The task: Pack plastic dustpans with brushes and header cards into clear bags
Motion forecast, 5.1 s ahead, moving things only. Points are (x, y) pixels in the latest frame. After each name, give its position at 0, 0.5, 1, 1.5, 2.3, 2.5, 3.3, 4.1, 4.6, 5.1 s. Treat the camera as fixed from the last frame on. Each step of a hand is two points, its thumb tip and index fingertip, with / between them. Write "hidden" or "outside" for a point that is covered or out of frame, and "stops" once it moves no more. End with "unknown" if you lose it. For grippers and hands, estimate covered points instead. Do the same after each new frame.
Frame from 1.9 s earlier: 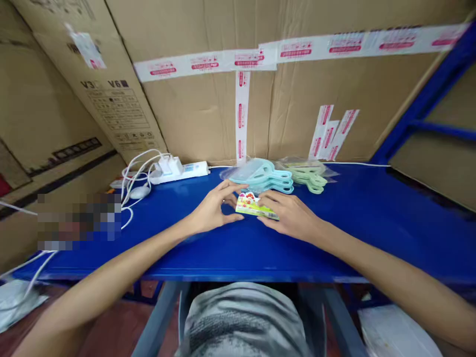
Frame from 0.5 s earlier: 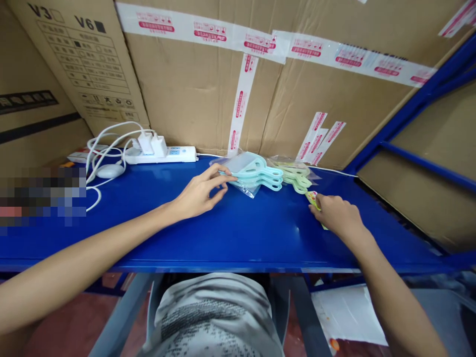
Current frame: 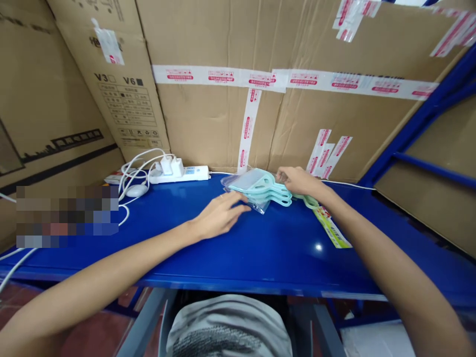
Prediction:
stack of light blue dustpans: (257, 191) (258, 190) (245, 197) (242, 196) (243, 182) (243, 184) (243, 187) (243, 187) (255, 205) (241, 200)
stack of light blue brushes: (254, 181) (254, 181) (245, 189) (242, 187) (246, 176) (245, 176) (245, 176) (245, 177) (257, 196) (233, 187)
clear plastic bags: (239, 185) (243, 182) (242, 190) (240, 190) (242, 178) (242, 180) (244, 173) (246, 155) (273, 111) (259, 143)
left hand: (238, 211)/(251, 209) (256, 208)/(258, 208) (216, 215)/(225, 210) (222, 210)/(230, 206) (228, 178)/(224, 185) (228, 181)/(223, 187) (230, 168)/(229, 163) (232, 150)/(226, 118) (235, 205)/(243, 187) (223, 200)/(245, 183)
right hand: (288, 186)/(279, 182) (279, 182)/(277, 186) (272, 212)/(268, 209) (268, 206)/(268, 204) unknown

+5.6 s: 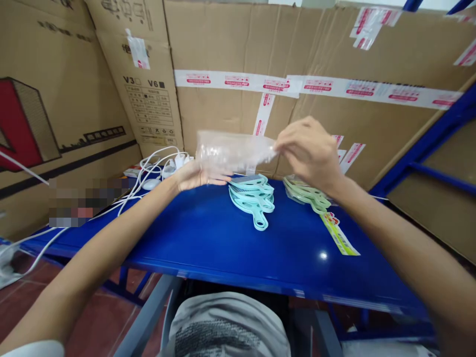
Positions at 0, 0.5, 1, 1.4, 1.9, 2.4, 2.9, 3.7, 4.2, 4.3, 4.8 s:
stack of light blue dustpans: (251, 198) (251, 198) (251, 198) (251, 198) (251, 198) (251, 198) (251, 198) (251, 198) (251, 198) (251, 198) (241, 202)
stack of light blue brushes: (251, 187) (251, 187) (251, 187) (251, 187) (251, 187) (251, 187) (251, 187) (249, 189) (249, 188) (251, 185) (239, 194)
clear plastic bags: (233, 154) (233, 166) (237, 183) (221, 191) (186, 197) (188, 200) (181, 193) (172, 193) stops
left hand: (216, 154)/(234, 166) (221, 169)/(216, 167) (224, 179)/(223, 160) (206, 179)/(206, 161) (192, 185)/(190, 176) (193, 221)/(217, 203) (194, 211)/(214, 203) (234, 208)/(242, 200) (234, 208)/(239, 210) (234, 208)/(237, 211) (227, 186)/(230, 187)
right hand: (276, 154)/(267, 148) (275, 166)/(277, 138) (253, 195)/(264, 168) (233, 216)/(240, 182) (234, 222)/(233, 188) (246, 215)/(245, 192) (248, 216)/(248, 192) (252, 191)/(251, 184) (254, 193)/(256, 187) (259, 194)/(261, 186) (242, 205)/(249, 204)

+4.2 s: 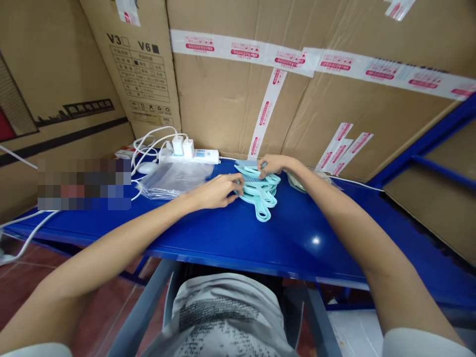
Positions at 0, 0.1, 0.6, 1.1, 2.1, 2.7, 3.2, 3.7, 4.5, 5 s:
stack of light blue dustpans: (258, 191) (258, 191) (252, 190) (254, 165) (250, 170) (256, 169) (256, 169) (256, 169) (268, 167) (249, 169)
stack of light blue brushes: (255, 176) (257, 173) (248, 182) (249, 152) (246, 186) (242, 196) (267, 148) (256, 149) (299, 158) (278, 174)
left hand: (237, 196)/(242, 198) (237, 196)/(241, 199) (232, 173)/(234, 174) (232, 170)/(235, 172) (224, 159)/(226, 159) (224, 159)/(227, 161) (225, 161)/(227, 163) (248, 186)/(253, 181) (256, 190)/(250, 187) (242, 195)/(235, 194)
right hand: (257, 182)/(259, 175) (262, 182)/(264, 174) (247, 193)/(253, 192) (252, 163)/(256, 165) (253, 194)/(254, 186) (254, 216)/(249, 204) (274, 166)/(278, 162) (257, 164)/(263, 159) (291, 176)/(296, 176) (273, 191)/(272, 186)

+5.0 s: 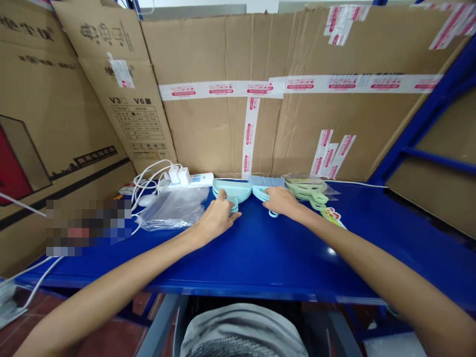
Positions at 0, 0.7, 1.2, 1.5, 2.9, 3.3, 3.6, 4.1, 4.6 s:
green dustpan and brush set: (306, 187) (306, 187) (306, 187) (306, 187) (305, 188) (311, 187) (322, 177) (342, 159) (273, 188)
green dustpan and brush set: (308, 196) (308, 196) (308, 196) (308, 196) (304, 197) (312, 197) (322, 189) (341, 172) (278, 209)
yellow-green header cards: hidden hidden hidden hidden (305, 181) (309, 174) (315, 166) (324, 154) (254, 186)
clear plastic bags: (309, 185) (309, 185) (309, 185) (309, 185) (303, 187) (309, 188) (319, 179) (335, 162) (269, 192)
left hand: (237, 215)/(230, 215) (235, 204)/(228, 204) (236, 200)/(231, 199) (236, 201)/(233, 196) (230, 198)/(227, 189) (228, 197)/(228, 191) (228, 198)/(229, 192) (232, 199)/(236, 198) (236, 202)/(237, 180)
right hand: (268, 206)/(267, 201) (266, 200)/(267, 196) (266, 196)/(264, 190) (265, 195)/(262, 189) (300, 198)/(317, 184) (321, 205)/(337, 185) unknown

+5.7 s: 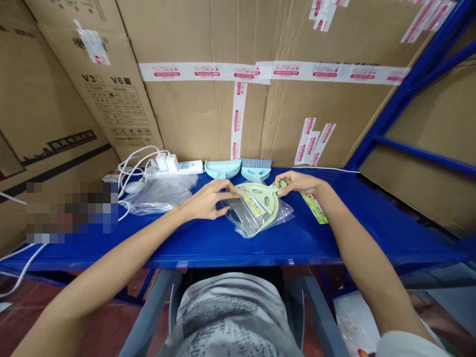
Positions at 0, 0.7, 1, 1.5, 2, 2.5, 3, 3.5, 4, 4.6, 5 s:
green dustpan and brush set: (259, 201) (260, 190) (260, 185) (263, 184) (281, 149) (271, 166) (263, 185) (252, 203) stops
yellow-green header cards: (252, 203) (253, 189) (250, 184) (244, 190) (228, 217) (238, 218) (234, 210) (210, 181) (234, 198) (240, 187) (238, 189)
clear plastic bags: (257, 210) (256, 203) (257, 194) (260, 192) (274, 149) (266, 168) (261, 190) (252, 210) stops
left hand: (230, 206)/(240, 199) (232, 201)/(245, 180) (230, 198)/(245, 178) (230, 193)/(237, 193) (222, 209)/(226, 214) (228, 210)/(235, 211) (231, 206)/(238, 206) (213, 186)/(214, 185) (227, 197)/(233, 193) (230, 190)/(233, 179) (230, 188)/(232, 187)
right hand: (278, 195)/(278, 188) (281, 179)/(281, 176) (280, 168)/(282, 170) (283, 166)/(286, 168) (307, 150)/(309, 152) (295, 159)/(299, 159) (286, 168)/(288, 169) (276, 182)/(277, 180) (232, 200)/(229, 179) (251, 189)/(241, 183) (245, 195)/(245, 188)

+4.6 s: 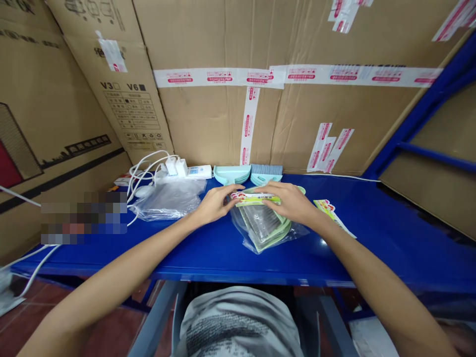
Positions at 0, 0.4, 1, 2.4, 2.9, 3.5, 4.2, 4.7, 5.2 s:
green dustpan and brush set: (266, 218) (266, 218) (266, 218) (266, 211) (251, 220) (237, 226) (240, 191) (265, 219) (260, 215)
green dustpan and brush set: (270, 235) (270, 235) (270, 235) (269, 232) (253, 235) (242, 243) (240, 204) (270, 236) (266, 234)
yellow-green header cards: (254, 198) (252, 201) (267, 187) (325, 217) stops
clear plastic bags: (266, 224) (266, 224) (266, 224) (264, 222) (239, 222) (231, 226) (242, 181) (241, 167) (239, 152)
left hand: (240, 199)/(244, 187) (241, 197)/(242, 195) (242, 194)/(243, 191) (236, 199)/(241, 202) (266, 273)/(277, 260) (213, 266)/(229, 260) (228, 191)/(215, 157) (256, 245)/(263, 220) (234, 188)/(246, 182)
right hand: (264, 199)/(253, 192) (257, 205)/(256, 197) (273, 196)/(273, 189) (289, 190)/(293, 192) (291, 213)/(284, 208) (278, 217)/(266, 220) (280, 159)/(279, 163) unknown

